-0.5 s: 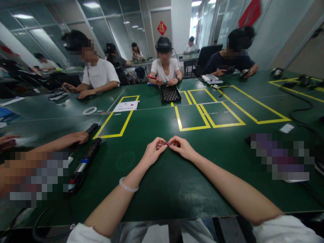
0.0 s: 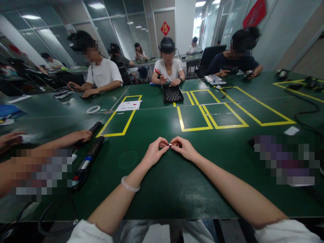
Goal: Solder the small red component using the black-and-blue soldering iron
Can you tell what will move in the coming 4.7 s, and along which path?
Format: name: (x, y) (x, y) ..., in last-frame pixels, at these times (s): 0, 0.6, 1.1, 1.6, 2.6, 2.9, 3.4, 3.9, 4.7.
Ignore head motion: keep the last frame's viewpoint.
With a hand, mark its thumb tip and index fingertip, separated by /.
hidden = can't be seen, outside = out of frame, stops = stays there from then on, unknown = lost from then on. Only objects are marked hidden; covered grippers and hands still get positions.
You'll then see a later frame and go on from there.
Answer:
black-and-blue soldering iron: (88, 163) (87, 163) (109, 152) (157, 137) (165, 134) (159, 139) (97, 163) (89, 165) (89, 162)
small red component: (171, 144) (169, 146) (168, 147) (169, 146) (167, 146) (152, 153) (122, 167) (89, 183) (115, 156)
left hand: (169, 147)/(168, 144) (87, 180)/(85, 164) (112, 168)/(106, 159) (159, 153)/(154, 141) (169, 147)/(163, 136) (159, 151)/(155, 139) (95, 178)/(90, 166) (88, 186)/(84, 184) (115, 160)/(114, 156)
right hand: (172, 147)/(171, 144) (171, 149)/(170, 146) (170, 149)/(169, 147) (171, 149)/(171, 145) (171, 149)/(167, 144) (171, 149)/(168, 144) (171, 150)/(168, 150) stops

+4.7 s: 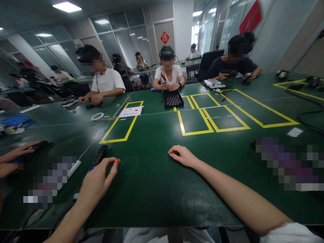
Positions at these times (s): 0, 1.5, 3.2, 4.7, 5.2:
black-and-blue soldering iron: (95, 165) (95, 165) (90, 174) (164, 141) (164, 140)
small red component: (117, 161) (168, 152) (168, 152) (173, 148) (169, 150)
left hand: (117, 166)/(116, 162) (169, 154)/(168, 152) (85, 197)/(87, 175) (169, 160)/(165, 144) (170, 160)/(166, 141)
right hand: (171, 155)/(169, 156) (170, 154)/(170, 151) (170, 154)/(169, 152) (175, 151)/(174, 149) (173, 150)/(171, 151)

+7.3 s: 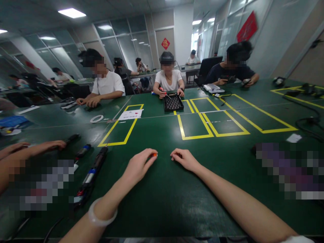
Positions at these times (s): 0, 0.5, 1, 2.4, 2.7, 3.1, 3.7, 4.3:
black-and-blue soldering iron: (91, 176) (91, 176) (91, 176) (92, 175) (92, 176) (113, 165) (165, 148) (165, 148)
small red component: (155, 155) (172, 152) (173, 152) (172, 154) (171, 155) stops
left hand: (155, 157)/(158, 155) (172, 153)/(172, 148) (173, 155)/(172, 152) (95, 194)/(94, 174) (85, 204)/(87, 183) (117, 186)/(113, 171) (169, 170)/(164, 155) (173, 165)/(167, 147)

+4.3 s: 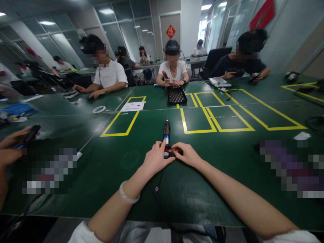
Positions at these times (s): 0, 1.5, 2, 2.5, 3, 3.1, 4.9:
black-and-blue soldering iron: (167, 140) (92, 164) (91, 164) (91, 164) (91, 164) (91, 164) (88, 165)
small red component: (172, 150) (91, 180) (108, 158) (174, 144) (173, 146) (173, 147) (173, 150)
left hand: (173, 157)/(168, 140) (94, 180)/(93, 177) (110, 162)/(108, 161) (174, 145)/(175, 142) (174, 149)/(173, 147) (174, 149)/(173, 148) (87, 188)/(84, 173)

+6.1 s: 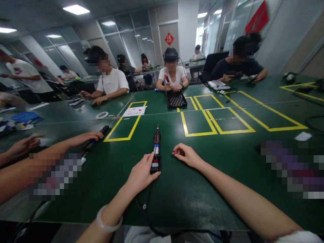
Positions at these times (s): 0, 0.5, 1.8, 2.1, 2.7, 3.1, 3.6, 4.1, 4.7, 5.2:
black-and-blue soldering iron: (156, 149) (166, 146) (164, 146) (140, 155) (105, 163) stops
small red component: (173, 153) (172, 156) hidden hidden (102, 178) (101, 174) (176, 144) (176, 151) stops
left hand: (159, 172)/(157, 154) (169, 168)/(166, 150) (164, 161)/(161, 147) (140, 169)/(137, 155) (105, 179)/(103, 171) (105, 176)/(102, 175) (176, 147)/(178, 144) (176, 149)/(175, 148) stops
right hand: (176, 155)/(174, 152) (175, 158)/(174, 156) (173, 165)/(168, 159) (174, 161)/(171, 157) (174, 160)/(171, 159) (174, 160)/(172, 160) (179, 150)/(177, 149) (176, 153)/(176, 151) (177, 151)/(176, 149) (178, 149)/(177, 146)

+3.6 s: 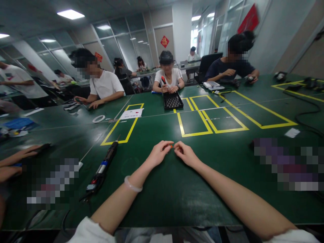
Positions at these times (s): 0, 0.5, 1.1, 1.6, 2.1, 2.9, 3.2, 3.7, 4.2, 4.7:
black-and-blue soldering iron: (103, 167) (103, 167) (103, 167) (103, 167) (103, 167) (103, 167) (103, 167) (110, 164) (153, 149) (162, 146)
small red component: (172, 145) (173, 151) (172, 149) (173, 150) (172, 150) (171, 152) (171, 152) (171, 153) (168, 156) (169, 156)
left hand: (172, 148)/(174, 145) (172, 150)/(171, 149) (173, 151)/(172, 149) (172, 152)/(172, 150) (172, 152)/(171, 151) (152, 167)/(152, 153) (102, 188)/(98, 168) (110, 185)/(109, 169) (156, 171)/(154, 154) (168, 167)/(164, 148)
right hand: (175, 151)/(174, 150) (173, 153)/(172, 151) (173, 152)/(173, 149) (174, 150)/(173, 147) (173, 152)/(173, 151) (173, 154)/(173, 152) (173, 154)/(173, 152) (172, 155)/(172, 153) (171, 158)/(170, 156) (170, 158)/(169, 157)

